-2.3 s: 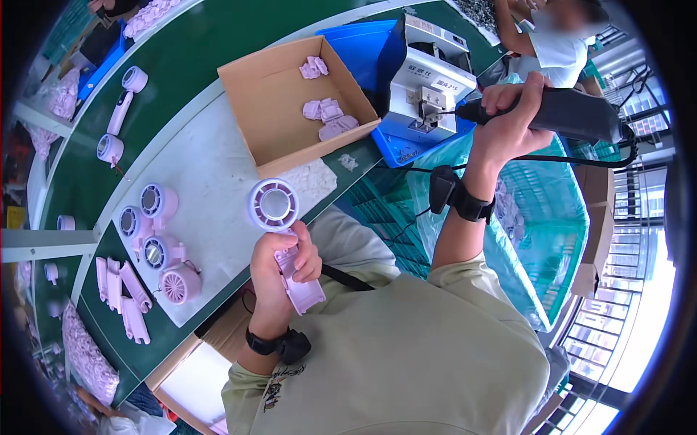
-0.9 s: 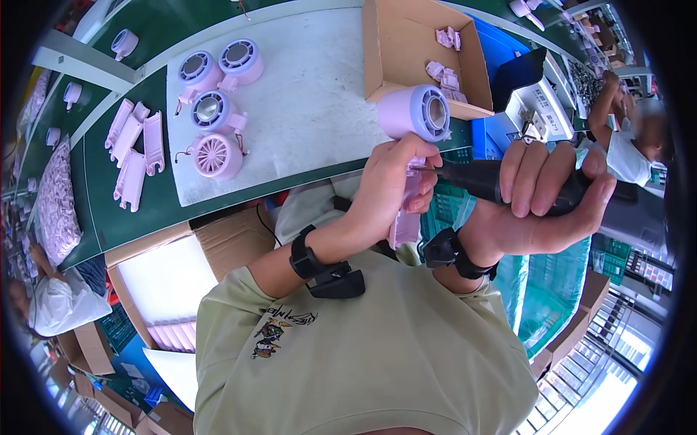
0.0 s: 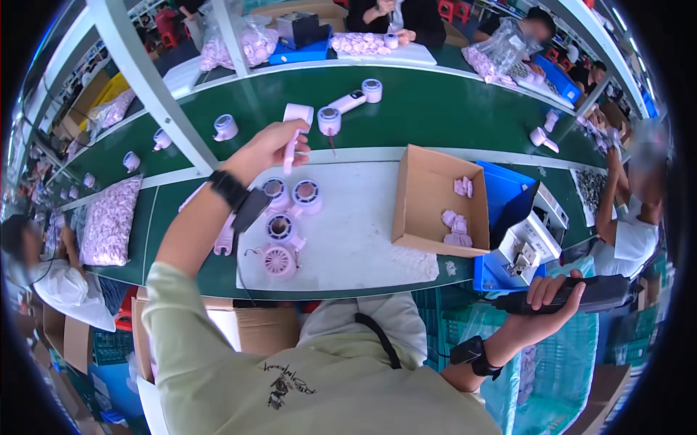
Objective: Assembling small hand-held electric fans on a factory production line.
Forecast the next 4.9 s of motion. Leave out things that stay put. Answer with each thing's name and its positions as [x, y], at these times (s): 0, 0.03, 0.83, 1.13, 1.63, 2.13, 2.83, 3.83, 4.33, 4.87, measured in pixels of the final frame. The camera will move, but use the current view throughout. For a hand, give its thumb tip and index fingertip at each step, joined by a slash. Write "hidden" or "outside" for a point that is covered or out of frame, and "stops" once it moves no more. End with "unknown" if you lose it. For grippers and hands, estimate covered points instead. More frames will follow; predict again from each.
black electric screwdriver: [566, 296] [567, 294] [559, 237] [527, 196] stops
pink fan head with lilac rim: [329, 120] [329, 120] [329, 120] [329, 120] [377, 116] [318, 114] [148, 212] [138, 211] stops
pink fan head with lilac rim: [132, 161] [132, 161] [132, 161] [132, 161] [132, 161] [132, 161] [132, 161] [154, 165] [140, 191] [141, 192]
left hand: [312, 129]/[311, 144] [305, 118]/[303, 131] [204, 249]/[195, 231] [205, 257]/[196, 235] [219, 263]/[203, 245] [222, 254]/[197, 232] [152, 205]/[146, 207] [167, 172]/[164, 178] [155, 201]/[153, 203] [202, 244]/[190, 241]
right hand: [583, 294]/[574, 275] [579, 291]/[570, 274] [551, 229]/[571, 230] [396, 189]/[404, 168] [377, 128]/[381, 106] [330, 125]/[331, 98] [244, 196]/[231, 175] [417, 193]/[414, 180] [400, 204]/[397, 188] [387, 210]/[381, 191]

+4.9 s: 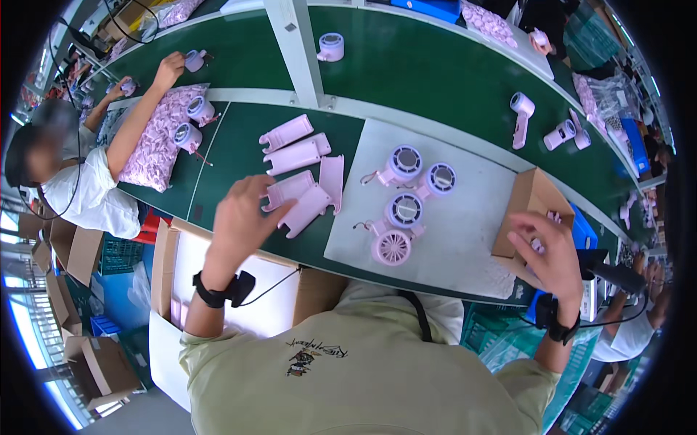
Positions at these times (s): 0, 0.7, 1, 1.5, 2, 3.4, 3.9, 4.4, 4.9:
pink fan head with lilac rim: [439, 179] [465, 194] [497, 227] [493, 254] [474, 270] [480, 236] [471, 240] [472, 241] [499, 265]
pink handle shell: [289, 189] [291, 190] [279, 198] [423, 292] [434, 307] [471, 288] [467, 288] [467, 289] [478, 308]
left hand: [286, 198]/[267, 189] [290, 215]/[282, 205] [263, 203]/[259, 192] [434, 281]/[445, 285] [462, 299]/[462, 303] [485, 280]/[484, 261] [474, 280]/[479, 265] [477, 278]/[481, 276] [493, 306]/[496, 300]
right hand: [517, 239]/[518, 217] [466, 210]/[469, 175] [498, 245]/[510, 209] [491, 281]/[514, 238] [503, 284]/[515, 251] [488, 271]/[499, 253] [483, 270]/[488, 256] [478, 275]/[480, 262] [494, 292]/[486, 277]

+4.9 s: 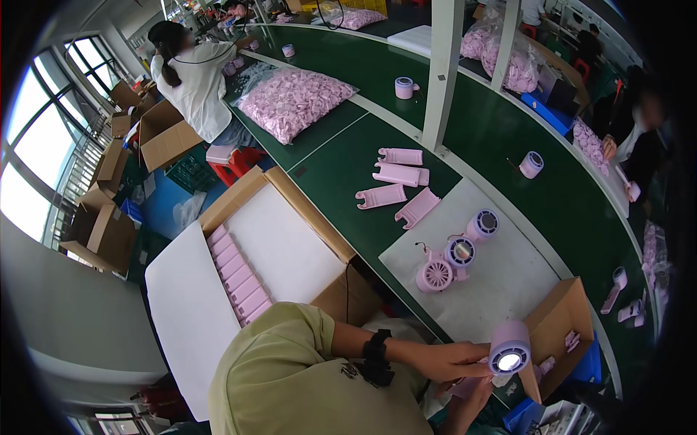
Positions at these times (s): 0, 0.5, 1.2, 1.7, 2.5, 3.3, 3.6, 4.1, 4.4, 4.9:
black electric screwdriver: [596, 396] [596, 396] hidden hidden [539, 430] [512, 429] [515, 427] outside outside hidden
pink fan head with lilac rim: [510, 348] [499, 302] [526, 345] [530, 359] [520, 357] [518, 366] [519, 362] [562, 261] [554, 188] [575, 196]
pink handle shell: [470, 381] [477, 355] [476, 377] [479, 384] [470, 389] [462, 406] [461, 405] [510, 288] [541, 211] [558, 212]
left hand: [489, 371]/[492, 374] [507, 333]/[507, 341] [482, 354]/[473, 359] [488, 359]/[479, 368] [504, 375]/[493, 385] [505, 389]/[494, 401] [507, 390]/[497, 400] [547, 280]/[536, 291] [547, 199]/[535, 193] [425, 209]/[424, 194]
right hand: [492, 376]/[491, 363] [527, 381]/[543, 368] unknown

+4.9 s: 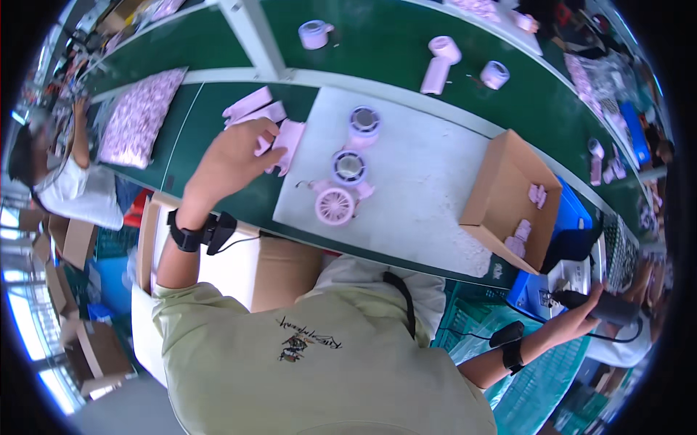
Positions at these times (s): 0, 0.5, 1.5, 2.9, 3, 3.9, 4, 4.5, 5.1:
black electric screwdriver: [597, 306] [607, 253] stops
pink fan head with lilac rim: [315, 35] [315, 35] [365, 24] [440, 208] [440, 201] [422, 198] [423, 200] [428, 198] [431, 210]
pink handle shell: [286, 145] [279, 144] [282, 212] [405, 249] [405, 245] [418, 250] [416, 255] [417, 258] [428, 268]
small pink plastic cover: hidden hidden hidden hidden hidden [472, 237] [428, 233] [424, 235] [427, 251]
left hand: [286, 148]/[279, 132] [282, 165]/[268, 140] [281, 201]/[290, 179] [425, 234]/[436, 236] [418, 222]/[438, 229] [417, 239]/[437, 223] [419, 244]/[440, 228] [425, 226]/[440, 232] [447, 235]/[465, 238]
right hand: [600, 286]/[605, 289] [538, 156]/[550, 143] [366, 32]/[395, 28] [527, 222]/[530, 218] [530, 220]/[536, 214] [486, 242]/[489, 226] [439, 241]/[443, 225] [429, 240]/[435, 231] [441, 250]/[416, 263]

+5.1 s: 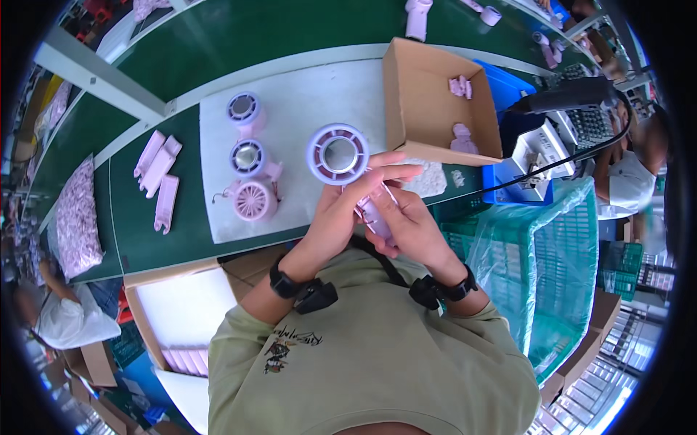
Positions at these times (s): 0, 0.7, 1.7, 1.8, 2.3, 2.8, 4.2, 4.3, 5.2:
black electric screwdriver: [564, 98] [576, 113] [565, 232] [554, 228] [545, 222] [548, 241] [577, 157] [578, 157] [570, 105]
pink fan head with lilac rim: [337, 153] [353, 134] [420, 158] [415, 160] [418, 158] [423, 164] outside stops
pink handle shell: [376, 212] [395, 223] [423, 235] [418, 238] [418, 238] [424, 246] [381, 9] stops
pink handle shell: [167, 203] [167, 203] [167, 203] [167, 203] [167, 203] [167, 203] [167, 203] [167, 203] [187, 195]
small pink plastic cover: [365, 196] [363, 188] [418, 206] [418, 205] hidden hidden hidden hidden hidden
left hand: [373, 168]/[399, 162] [360, 160]/[383, 161] [429, 185]/[435, 197] [430, 184]/[437, 198] [436, 184]/[444, 198] [441, 192]/[447, 206] [159, 163]/[153, 154] [175, 193]/[162, 178] [181, 195]/[172, 183]
right hand: [379, 187]/[364, 213] [570, 93]/[573, 95] [604, 220]/[605, 206] [581, 208]/[591, 188] [558, 199]/[571, 173] [567, 220]/[567, 206] [564, 137]/[566, 125] [565, 135]/[567, 124] [270, 170]/[237, 153]

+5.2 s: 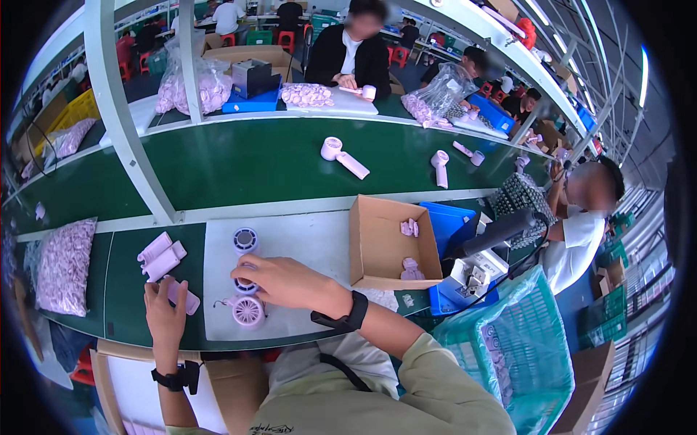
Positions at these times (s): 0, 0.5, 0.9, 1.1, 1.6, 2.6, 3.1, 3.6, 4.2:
pink fan head with lilac rim: [246, 281] [312, 281] [308, 287] [318, 299] [318, 295] [301, 288] [310, 283] [318, 293] [325, 305]
pink handle shell: [182, 296] [164, 312] [307, 349] [310, 348] [314, 338] [321, 332] [324, 334] [329, 347] [339, 348]
small pink plastic cover: hidden hidden hidden hidden hidden [409, 267] [365, 279] [326, 323] [343, 332]
left hand: [177, 294]/[170, 282] [166, 291]/[152, 276] [328, 340]/[332, 338] [333, 334]/[339, 336] [337, 349]/[337, 328] [316, 329]/[328, 301] [322, 325]/[335, 304] [332, 337]/[342, 319] [332, 331]/[353, 315]
right hand: [257, 292]/[234, 274] [318, 293]/[315, 265] [316, 304]/[316, 260] [326, 315]/[322, 275] [328, 337]/[315, 325] [414, 262]/[412, 255] [374, 287]/[372, 272] [343, 331]/[334, 321] [346, 329]/[344, 321]

